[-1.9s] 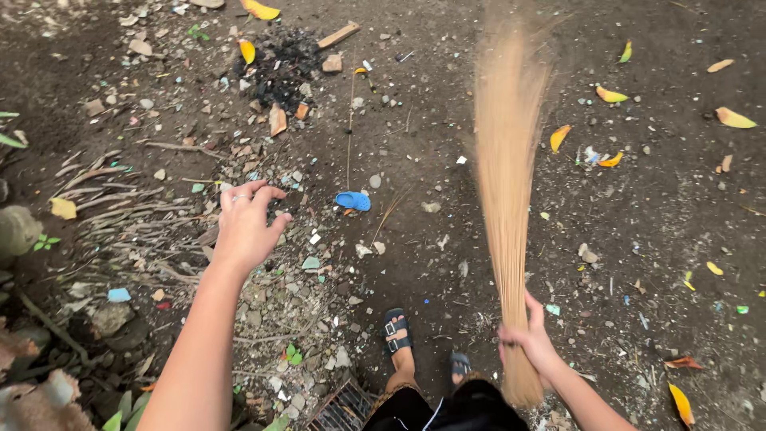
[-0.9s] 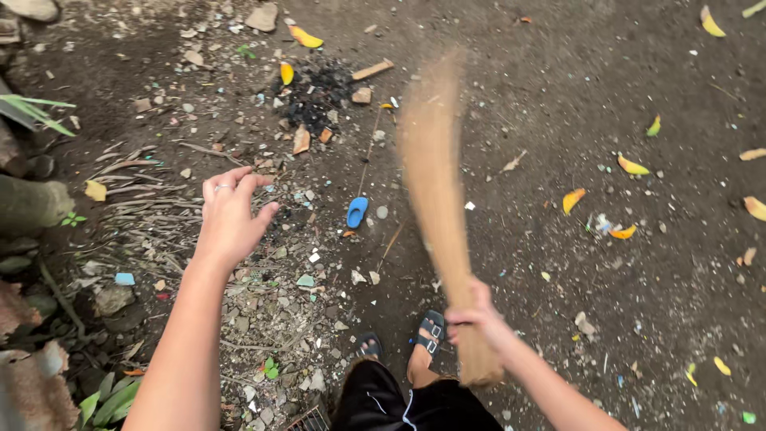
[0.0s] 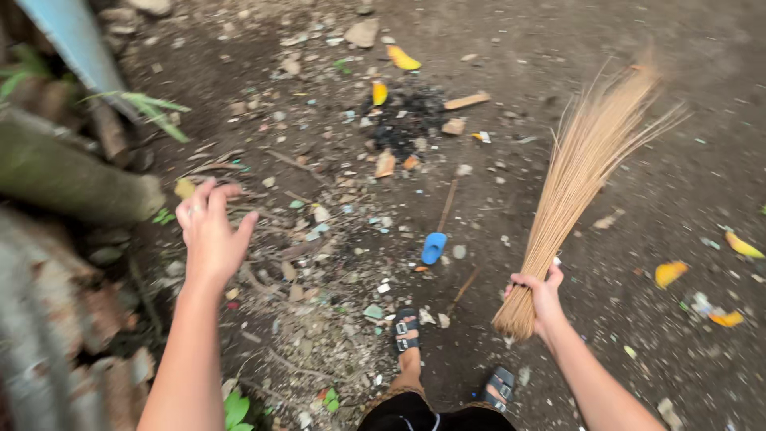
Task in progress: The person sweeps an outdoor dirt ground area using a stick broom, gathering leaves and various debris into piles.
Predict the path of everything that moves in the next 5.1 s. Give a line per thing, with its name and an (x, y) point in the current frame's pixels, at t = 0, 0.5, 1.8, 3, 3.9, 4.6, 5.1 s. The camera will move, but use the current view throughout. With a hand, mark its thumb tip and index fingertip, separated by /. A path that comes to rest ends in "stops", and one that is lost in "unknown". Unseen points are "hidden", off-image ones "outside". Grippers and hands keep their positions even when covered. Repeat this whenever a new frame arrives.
stick broom: (566, 198) (268, 263) (373, 186) (536, 60) (569, 123) (497, 265) (588, 282)
long yellow leaf: (403, 57) (403, 57) (403, 57) outside outside stops
short yellow leaf: (379, 92) (379, 92) (379, 92) outside outside outside hidden
left hand: (254, 220)/(236, 192) (146, 291)/(82, 260) (264, 168)/(243, 136) (345, 128)/(336, 106) (406, 115)/(401, 92) (418, 215)/(420, 189) (452, 255)/(455, 227)
right hand: (514, 276)/(542, 260) (333, 309)/(320, 280) (421, 231)/(413, 207) (485, 120)/(510, 112) (573, 191)/(582, 169) (513, 350)/(518, 317) (563, 376)/(587, 344)

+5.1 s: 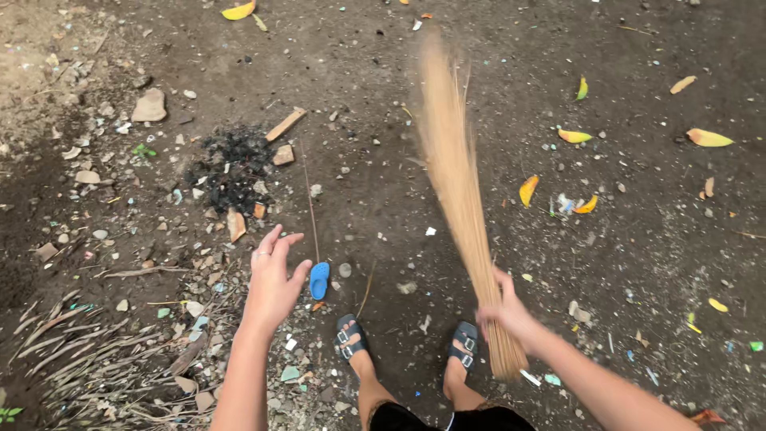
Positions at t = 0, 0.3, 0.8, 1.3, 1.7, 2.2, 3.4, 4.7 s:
stick broom: (464, 215) (490, 298) (488, 281) (518, 279) (501, 413) (442, 424) outside (525, 328)
left hand: (307, 264)/(297, 235) (336, 274)/(325, 245) (354, 286)/(343, 255) (375, 362)/(365, 328) (392, 386)/(380, 355) outside/(349, 402) outside/(341, 409) outside/(370, 401)
right hand: (477, 315)/(490, 272) (555, 362)/(543, 321) (553, 401)/(544, 344) (543, 356)/(544, 317) outside outside outside (545, 430)/(547, 391)

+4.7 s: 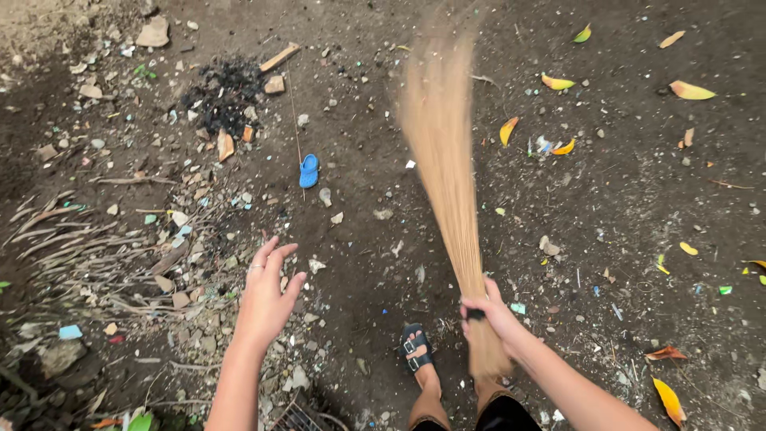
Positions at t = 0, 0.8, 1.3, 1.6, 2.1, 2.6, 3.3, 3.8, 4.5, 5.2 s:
stick broom: (455, 215) (491, 312) (574, 295) (546, 424) (633, 303) (564, 338) outside (666, 417) outside outside
broad orange-yellow leaf: (669, 401) (669, 401) (669, 401) (669, 401) (669, 401) (669, 401) (669, 401) (602, 195) (551, 147) (551, 147)
reddish-brown leaf: (666, 353) (666, 353) (666, 353) (666, 353) (666, 353) (666, 353) (666, 353) (593, 143) (612, 70) (612, 70)
left hand: (302, 275)/(292, 246) (364, 273)/(362, 245) (353, 338)/(348, 307) (417, 351)/(413, 315) (427, 391)/(420, 352) (415, 408)/(410, 367) outside/(495, 402) outside/(589, 421) outside outside
right hand: (463, 300)/(473, 275) (540, 378)/(538, 349) (572, 405)/(591, 350) outside (642, 424)/(653, 371) (596, 407)/(605, 372) outside outside outside outside

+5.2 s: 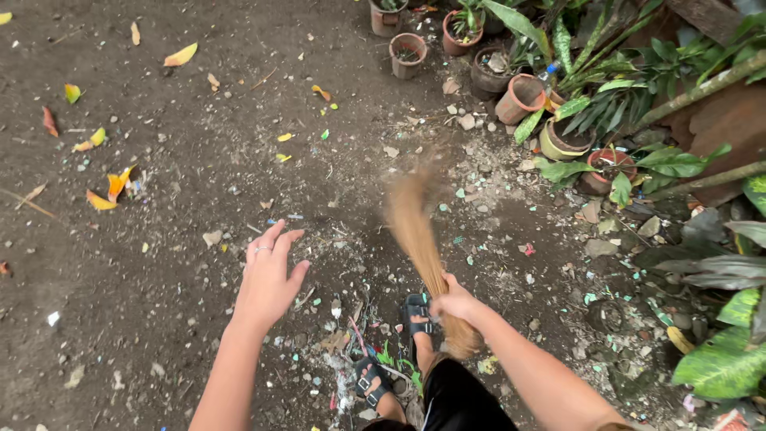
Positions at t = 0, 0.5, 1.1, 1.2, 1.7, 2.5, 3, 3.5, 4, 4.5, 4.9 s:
stick broom: (423, 254) (499, 154) (457, 141) (463, 139) (412, 157) (341, 216) (376, 213) (405, 209) (374, 175) (383, 165) (388, 230)
left hand: (306, 267)/(298, 234) (351, 192)/(340, 161) (370, 184)/(355, 159) (372, 184)/(356, 161) (331, 225)/(311, 204) (277, 272)/(256, 252) (273, 290)/(248, 275) (282, 319)/(254, 308) (285, 319)/(256, 306) (278, 304)/(250, 290) (278, 290)/(249, 275)
right hand: (434, 313)/(439, 274) (496, 216)/(511, 183) (496, 209)/(495, 170) (473, 197)/(479, 159) (438, 221)/(440, 179) (380, 254)/(370, 223) (428, 203)/(410, 196) (501, 202)/(463, 187) (474, 186)/(433, 161) (453, 167)/(422, 151) (468, 210)/(428, 200)

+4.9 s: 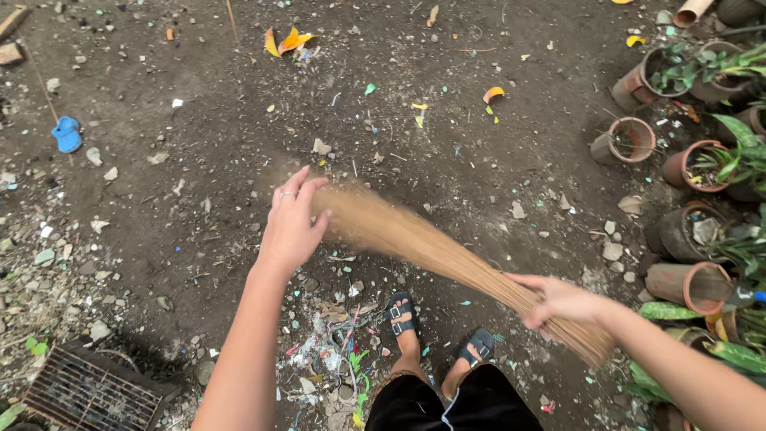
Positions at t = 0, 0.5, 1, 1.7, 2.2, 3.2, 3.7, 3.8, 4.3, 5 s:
stick broom: (449, 257) (445, 198) (426, 193) (390, 237) (475, 170) (465, 251) (496, 91) (507, 87) (483, 136) (569, 34)
left hand: (327, 214)/(321, 180) (301, 214)/(291, 179) (287, 217)/(277, 183) (326, 203)/(308, 170) (373, 217)/(355, 192) (398, 241)/(381, 234) (389, 189)/(374, 180) (398, 177)/(385, 166) (397, 129)/(394, 129) (552, 80)/(527, 90)
right hand: (528, 323)/(505, 272) (483, 287)/(483, 237) (444, 284)/(445, 243) (440, 308)/(428, 292) (501, 264)/(510, 224) (521, 309)/(506, 269) (524, 177)/(525, 150) (539, 171)/(549, 138) (474, 180)/(486, 153) (527, 103)/(551, 92)

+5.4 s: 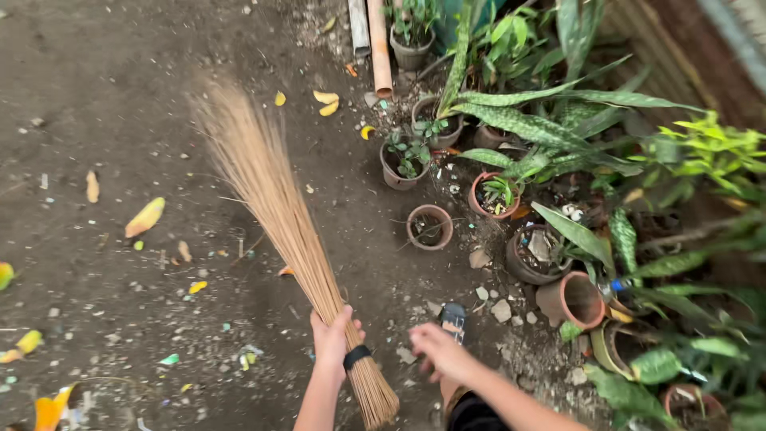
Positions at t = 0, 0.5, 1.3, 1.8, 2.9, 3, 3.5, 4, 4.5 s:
stick broom: (299, 251) (302, 212) (297, 173) (305, 171) (311, 159) (311, 159) (291, 173) (298, 180) (318, 165)
small terracotta pot with bare twigs: (430, 227) (430, 227) (458, 246) hidden hidden hidden hidden hidden hidden
pot with round-leaved plant: (405, 162) (405, 162) (405, 162) (405, 162) (405, 162) (405, 162) (390, 145) (398, 158) (466, 230)
oval brown dry leaf: (522, 212) (522, 212) (522, 212) (522, 212) (523, 167) (477, 137) (344, 143) stops
left hand: (349, 307)/(333, 302) (344, 248)/(334, 252) (347, 193)/(332, 201) (350, 188)/(333, 196) (349, 176)/(343, 183) (348, 175)/(343, 181) (331, 185)/(326, 191) (337, 189)/(328, 198) (360, 174)/(343, 186)
right hand: (416, 334)/(412, 329) (476, 275)/(480, 277) (483, 279)/(480, 280) (538, 357)/(537, 358) (491, 195)/(491, 192) (442, 189)/(440, 186) (411, 152)/(413, 160) (414, 173)/(418, 173) (500, 241)/(506, 241)

